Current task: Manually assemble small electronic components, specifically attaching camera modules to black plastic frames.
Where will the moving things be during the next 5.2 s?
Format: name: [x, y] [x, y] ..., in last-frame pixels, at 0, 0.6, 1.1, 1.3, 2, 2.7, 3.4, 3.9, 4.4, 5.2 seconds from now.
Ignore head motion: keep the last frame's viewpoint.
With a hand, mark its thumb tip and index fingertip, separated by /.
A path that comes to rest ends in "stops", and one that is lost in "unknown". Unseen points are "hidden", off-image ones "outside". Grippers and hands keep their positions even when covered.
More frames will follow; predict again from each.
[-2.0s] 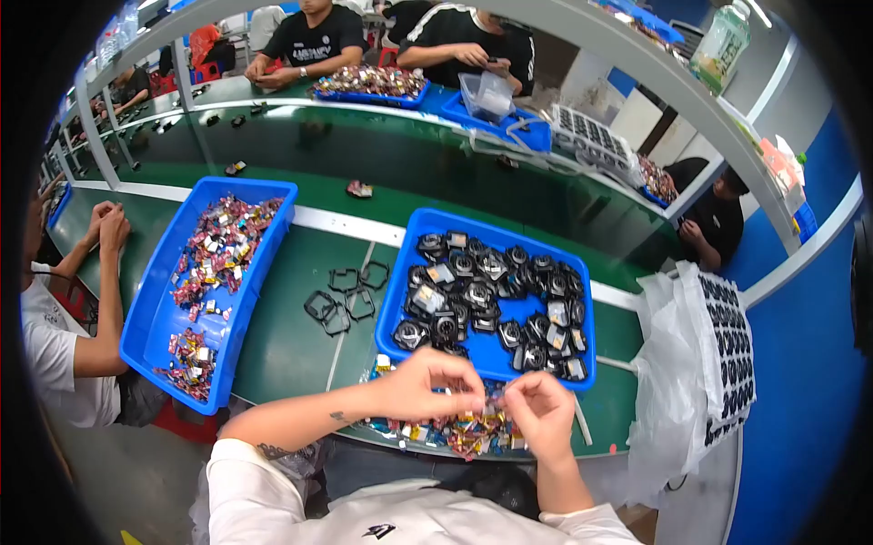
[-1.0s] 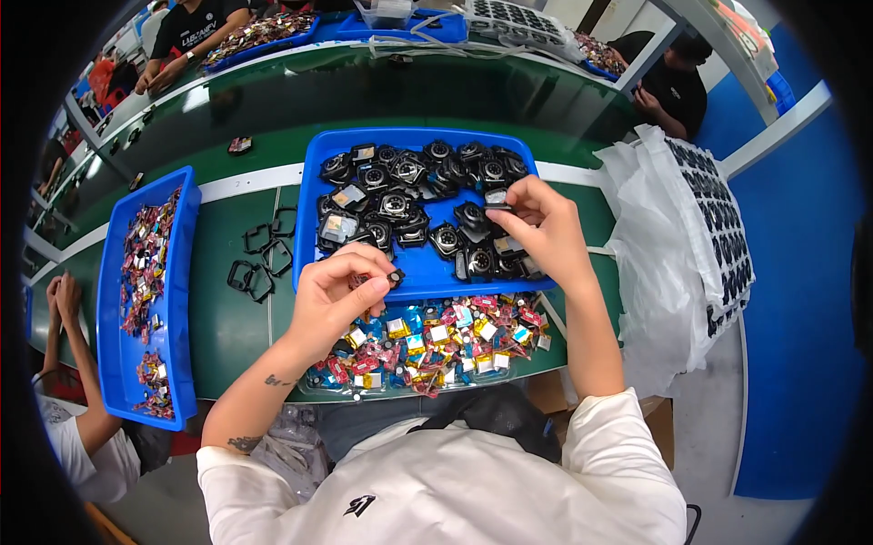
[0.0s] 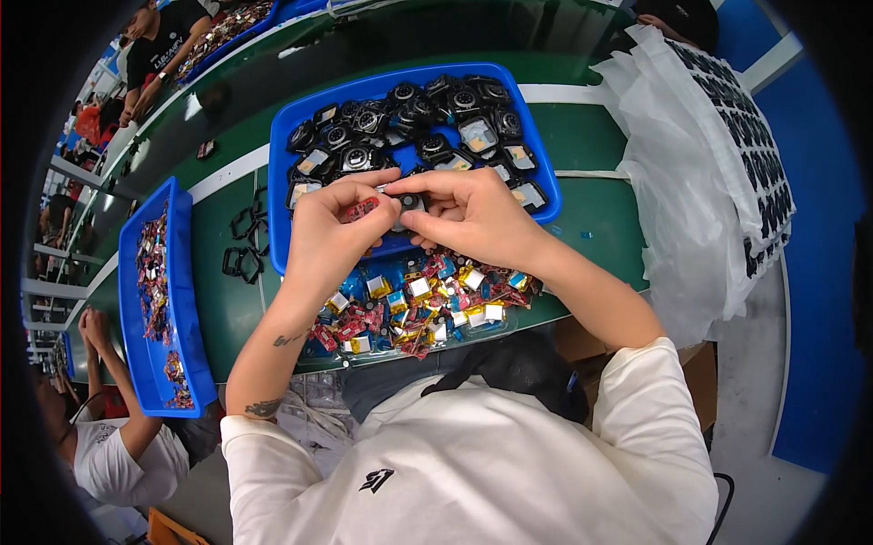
red circuit board with battery: [360, 210] [385, 221] [407, 210] [403, 205] [406, 203] [345, 69] [322, 81] stops
black plastic watch case: [411, 204] [415, 201] [425, 192] [423, 197] [418, 196] [343, 64] [323, 78] stops
left hand: [394, 205]/[395, 210] [393, 196]/[395, 196] [398, 217]/[403, 214] [393, 211]/[396, 208] [399, 210]/[395, 199] [330, 66]/[322, 67] [375, 129]/[370, 127] [418, 264]/[422, 250] [420, 269]/[422, 255] [398, 252]/[395, 246]
right hand: [409, 218]/[391, 193] [414, 190]/[400, 181] [422, 194]/[416, 175] [417, 195]/[409, 175] [418, 202]/[412, 182] [376, 399]/[357, 398] [366, 410]/[348, 406] [377, 413]/[365, 411] [427, 299]/[425, 281] [428, 257]/[427, 249]

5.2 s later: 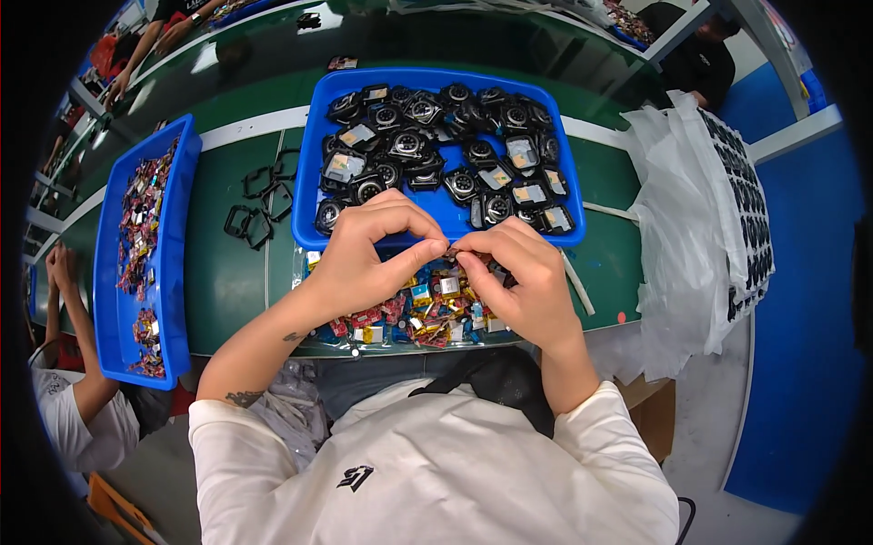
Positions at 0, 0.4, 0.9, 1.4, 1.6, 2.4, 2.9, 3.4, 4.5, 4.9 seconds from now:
red circuit board with battery: [450, 253] [458, 251] [447, 257] [429, 265] [423, 261] [408, 267] [405, 276] [379, 230] [381, 225] [403, 226]
black plastic watch case: [461, 184] [461, 184] [461, 184] [461, 184] [461, 184] [461, 184] [440, 181] [441, 209] [427, 218] [433, 221]
left hand: [438, 249]/[435, 242] [441, 259]/[429, 248] [454, 274]/[448, 254] [452, 281]/[448, 268] [449, 274]/[448, 264] [432, 277]/[428, 273] [440, 283]/[437, 278] [416, 227]/[409, 225] [408, 220]/[404, 222] [420, 223]/[418, 216]
right hand: [468, 259]/[469, 251] [476, 258]/[474, 234] [474, 255]/[474, 227] [479, 267]/[479, 259] [477, 276]/[478, 272] [459, 245]/[454, 222] [415, 207]/[424, 183] [445, 201]/[436, 167] [432, 225]/[421, 197] [441, 213]/[434, 197]

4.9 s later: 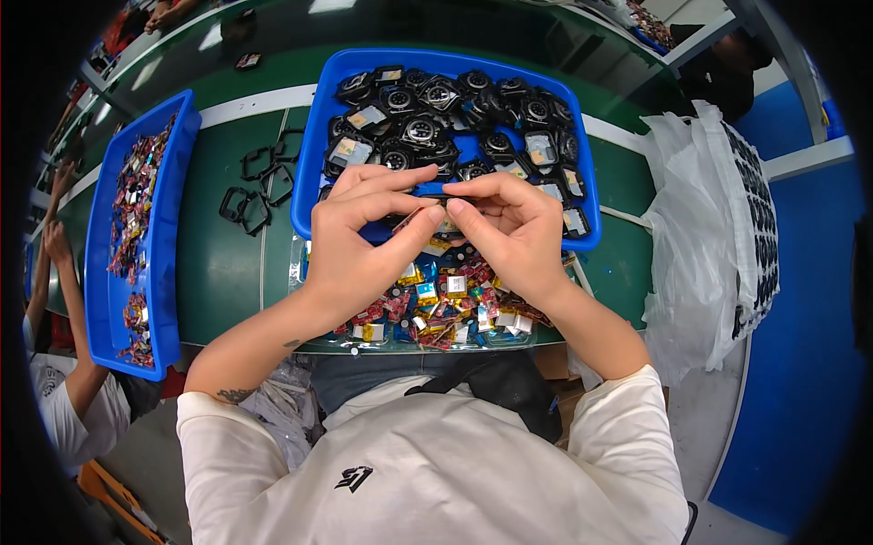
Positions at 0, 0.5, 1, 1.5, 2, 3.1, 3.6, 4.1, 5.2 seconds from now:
red circuit board with battery: [413, 221] [447, 204] [449, 205] [438, 200] [405, 43] [256, 47] stops
black plastic watch case: [445, 215] [462, 199] [462, 202] [451, 193] [412, 49] [266, 37] stops
red circuit board with battery: hidden hidden hidden hidden hidden [401, 248] [440, 203] [436, 197] [395, 211]
left hand: [430, 217]/[428, 208] [432, 218]/[425, 205] [438, 220]/[433, 211] [428, 210]/[417, 201] [387, 49]/[378, 58] [389, 171]/[401, 170] [424, 216]/[429, 185] [427, 208]/[423, 185] [420, 221]/[420, 215]
right hand: [453, 208]/[447, 189] [463, 190]/[466, 172] [458, 206]/[459, 186] [459, 202]/[449, 176] [478, 183]/[477, 152] [439, 252]/[448, 243] [456, 208]/[449, 187] [454, 204]/[451, 189] [451, 219]/[449, 215]

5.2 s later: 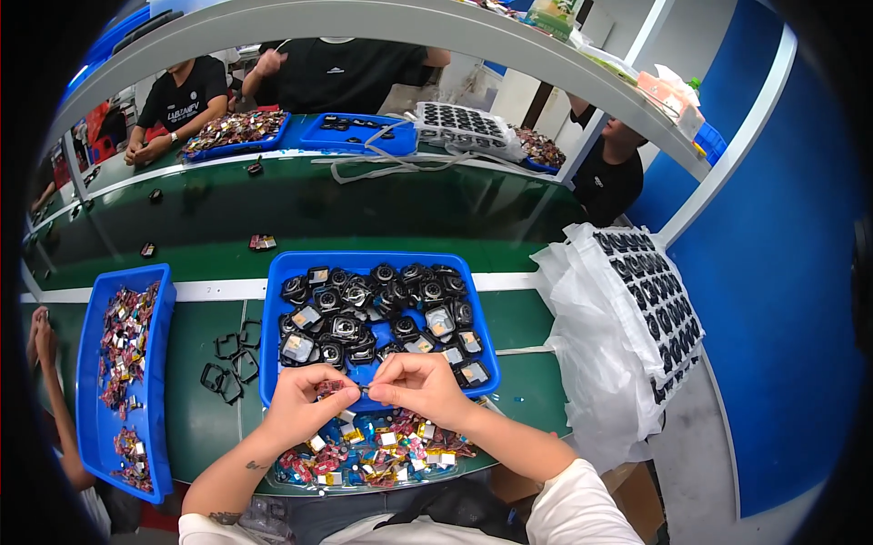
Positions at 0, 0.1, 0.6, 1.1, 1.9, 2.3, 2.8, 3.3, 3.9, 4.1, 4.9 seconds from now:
red circuit board with battery: [336, 388] [335, 390] [331, 389] [330, 392] [300, 373] [304, 372] [324, 391] [330, 391] [347, 391] [361, 379] [368, 381]
black plastic watch case: hidden hidden hidden hidden [342, 390] [369, 397] [375, 384] [362, 389] [362, 389] [372, 382] [376, 379]
left hand: [355, 394]/[355, 390] [358, 396]/[358, 391] [356, 394]/[354, 392] [354, 395]/[354, 394] [319, 355]/[326, 359] [324, 360]/[330, 361] [353, 392]/[350, 390] [354, 388]/[352, 385] [361, 391]/[360, 380] [354, 389]/[352, 378] [366, 388]/[358, 379]
right hand: [375, 391]/[374, 388] [377, 398]/[375, 397] [376, 389]/[373, 388] [376, 394]/[376, 392] [374, 399]/[358, 357] [375, 403]/[364, 380] [383, 370]/[379, 347] [369, 391]/[357, 367] [375, 377]/[367, 364] [382, 369]/[377, 356] [381, 377]/[378, 365]

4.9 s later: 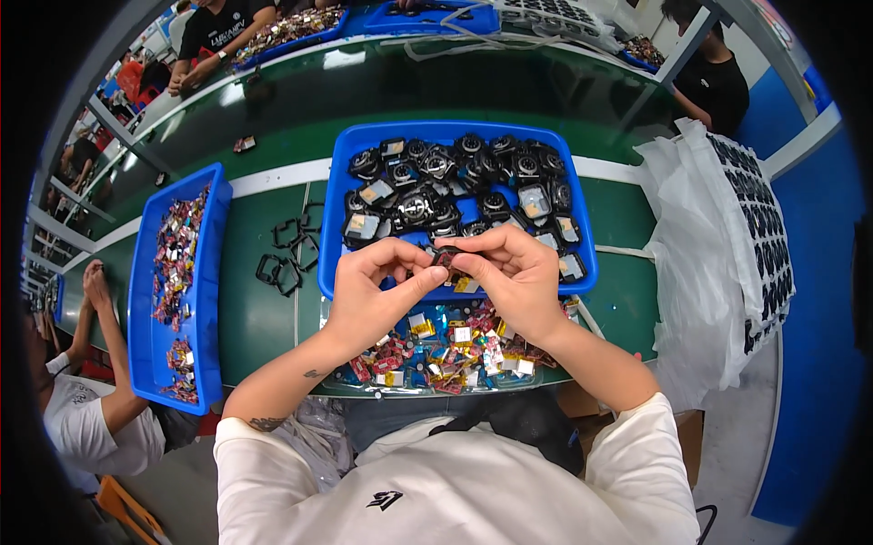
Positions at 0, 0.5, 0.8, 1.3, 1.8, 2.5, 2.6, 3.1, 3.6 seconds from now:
red circuit board with battery: [443, 262] [395, 92] [368, 119] stops
black plastic watch case: [454, 259] [389, 88] [364, 118] stops
red circuit board with battery: hidden hidden hidden [415, 329] [437, 276] [439, 268] [433, 273] [398, 276] [399, 273]
left hand: [441, 273]/[432, 262] [377, 89]/[361, 96] [365, 96]/[343, 97] [404, 224]/[400, 215] [425, 287]/[427, 268] [423, 275]/[412, 251] [427, 276]/[417, 257] [428, 280]/[426, 271] [428, 279]/[430, 274]
right hand: [460, 259]/[458, 245] [462, 251]/[463, 229] [433, 337]/[432, 318] [426, 339]/[428, 328] [454, 278]/[450, 265] [455, 265]/[456, 250] [453, 270]/[450, 254] [458, 272]/[446, 256] [460, 269]/[460, 260]

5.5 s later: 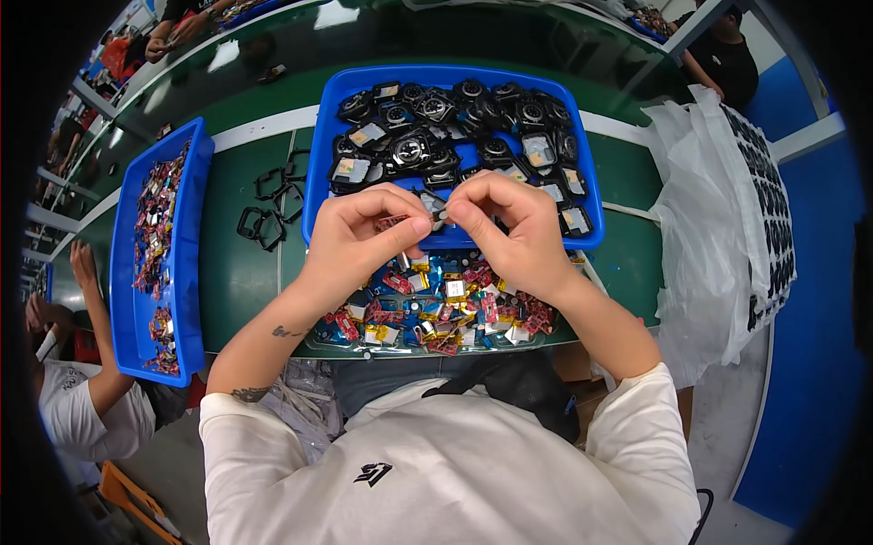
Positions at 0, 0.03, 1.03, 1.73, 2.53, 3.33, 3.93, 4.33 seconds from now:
red circuit board with battery: [391, 223] [392, 224] [410, 237] [385, 212] [389, 224] [426, 221] [430, 214] [436, 229]
black plastic watch case: hidden hidden hidden [447, 192] [436, 219] [456, 216] [451, 211] [452, 220]
left hand: [421, 223]/[426, 221] [419, 221]/[427, 222] [425, 228]/[429, 229] [403, 199]/[410, 199] [419, 217]/[423, 215] [422, 226]/[419, 216] [423, 228]/[420, 218] [430, 229]/[424, 218]
right hand: [453, 208]/[454, 210] [455, 207]/[456, 209] [457, 201]/[466, 209] [453, 198]/[461, 184] [440, 226]/[430, 197] [454, 207]/[454, 186] [452, 211]/[453, 194] [450, 222]/[453, 205]

